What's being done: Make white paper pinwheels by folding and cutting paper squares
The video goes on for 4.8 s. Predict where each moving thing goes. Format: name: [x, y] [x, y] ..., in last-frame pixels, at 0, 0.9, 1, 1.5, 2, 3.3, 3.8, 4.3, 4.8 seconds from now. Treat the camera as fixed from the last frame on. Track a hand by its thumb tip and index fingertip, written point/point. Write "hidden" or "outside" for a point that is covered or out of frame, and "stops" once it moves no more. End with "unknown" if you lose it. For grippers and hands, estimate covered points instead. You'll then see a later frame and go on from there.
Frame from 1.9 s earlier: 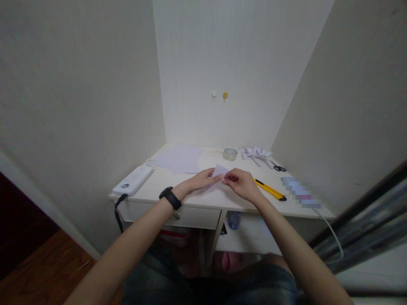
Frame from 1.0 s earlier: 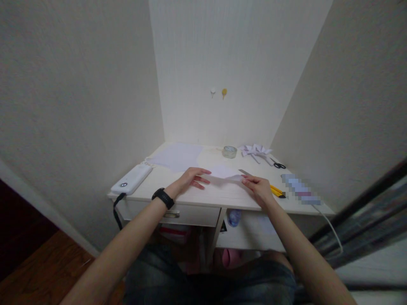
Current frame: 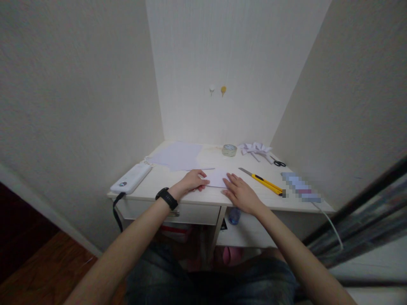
folded white paper triangle: [219, 179] [223, 180] [223, 180] [223, 180] [223, 180] [230, 181] [232, 185] [230, 181] [226, 181]
yellow utility knife: [265, 182] [265, 182] [265, 182] [265, 182] [265, 182] [255, 180] [255, 183] [255, 183] [253, 186]
left hand: [211, 181]/[207, 178] [219, 193]/[220, 181] [215, 192]/[216, 181] [197, 190]/[194, 179] [225, 178]/[222, 169] [223, 177]/[221, 165] [228, 181]/[230, 173] [233, 190]/[228, 167] [224, 179]/[217, 177]
right hand: [224, 192]/[223, 180] [227, 196]/[222, 185] [231, 196]/[225, 185] [237, 197]/[231, 185] [233, 194]/[229, 183] [250, 182]/[246, 179] [248, 186]/[242, 182] [249, 185]/[244, 181] [248, 189]/[242, 186]

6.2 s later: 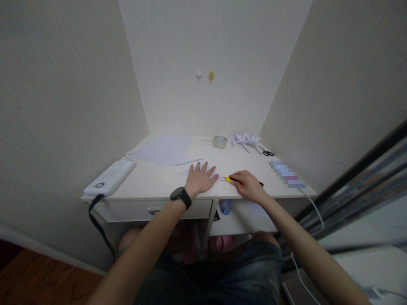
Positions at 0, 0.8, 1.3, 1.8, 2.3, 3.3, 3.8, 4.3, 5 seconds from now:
folded white paper triangle: [216, 175] [216, 175] [216, 175] [216, 175] [214, 176] [216, 163] [207, 172] [214, 174] [214, 173]
yellow utility knife: [238, 180] [236, 178] [236, 177] [243, 179] [250, 172] [250, 172] [249, 174] [242, 175] [236, 178]
right hand: [232, 181]/[227, 178] [229, 179]/[225, 176] [230, 178]/[225, 176] [238, 180]/[232, 178] [243, 173]/[240, 171] [244, 172]/[240, 169] [243, 172]/[241, 171] [235, 174]/[232, 173] [232, 180]/[226, 177]

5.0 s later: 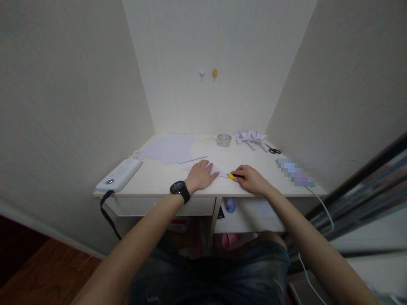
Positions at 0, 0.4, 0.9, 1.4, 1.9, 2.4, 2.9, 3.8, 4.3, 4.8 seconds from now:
yellow utility knife: [240, 176] [239, 176] [240, 177] [238, 175] [249, 175] [256, 170] [246, 154] [259, 160] [261, 163] [257, 164]
left hand: [218, 173]/[212, 165] [218, 173]/[211, 164] [215, 172]/[214, 164] [214, 173]/[214, 165] [215, 173]/[214, 165] [213, 165]/[210, 158] [225, 168]/[223, 172] [216, 175]/[219, 170] unknown
right hand: [235, 178]/[229, 175] [235, 178]/[229, 175] [232, 177]/[227, 175] [232, 176]/[227, 173] [244, 178]/[240, 176] [250, 171]/[245, 170] [246, 164]/[245, 167] [244, 155]/[244, 159] [247, 157]/[247, 160] [237, 167]/[240, 163]

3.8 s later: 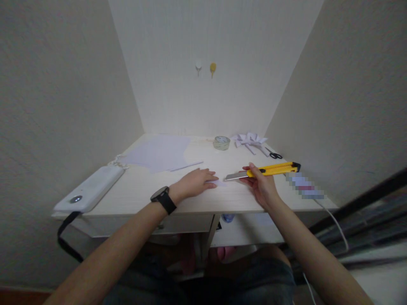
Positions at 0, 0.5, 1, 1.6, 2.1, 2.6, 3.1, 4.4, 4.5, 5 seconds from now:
folded white paper triangle: [218, 182] [219, 184] [219, 186] [219, 185] [220, 185] [219, 186] [212, 182] [195, 184] stops
yellow utility knife: [266, 170] [268, 174] [265, 175] [265, 176] [266, 177] stops
right hand: [249, 164]/[247, 168] [251, 166]/[251, 169] [240, 178]/[243, 173] [238, 181]/[240, 177] [238, 182]/[241, 178] [238, 182]/[241, 179] stops

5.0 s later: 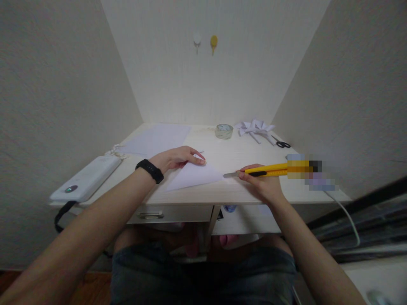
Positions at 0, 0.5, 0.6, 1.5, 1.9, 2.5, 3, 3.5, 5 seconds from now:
yellow utility knife: [272, 169] [271, 170] [271, 170] [271, 169] [271, 169] [271, 169] [272, 170] [273, 171] [273, 193]
left hand: [205, 165]/[206, 163] [208, 164]/[205, 159] [208, 165]/[205, 160] [208, 165]/[205, 160] [207, 165]/[206, 161] [207, 165]/[205, 160] [213, 158]/[212, 157] [220, 178]/[221, 177] [214, 171]/[219, 170]
right hand: [238, 173]/[241, 172] [238, 174]/[241, 172] [238, 174]/[241, 172] [238, 174]/[241, 172] [239, 174]/[241, 172] [239, 175]/[241, 172] [238, 175]/[241, 172] [239, 176]/[240, 172] [235, 183]/[234, 182]

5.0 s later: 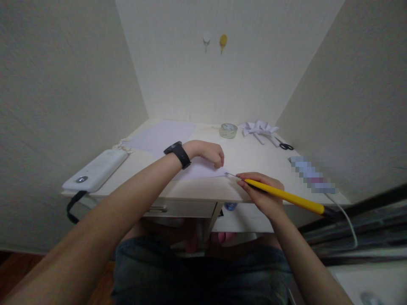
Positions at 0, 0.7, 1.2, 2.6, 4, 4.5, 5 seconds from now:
folded white paper triangle: [200, 170] [201, 176] [201, 178] [194, 170] stops
yellow utility knife: [277, 192] [275, 201] [288, 177] [281, 176] [279, 180] [279, 180] [281, 184]
left hand: [218, 168]/[223, 168] [219, 178]/[224, 174] [221, 182]/[230, 176] [222, 181]/[226, 182] [222, 186]/[229, 187] stops
right hand: [239, 181]/[238, 180] [238, 186]/[235, 185] [254, 173]/[258, 169] [248, 177]/[251, 172] [244, 183]/[247, 179] [243, 183]/[246, 179] [242, 184]/[244, 183]

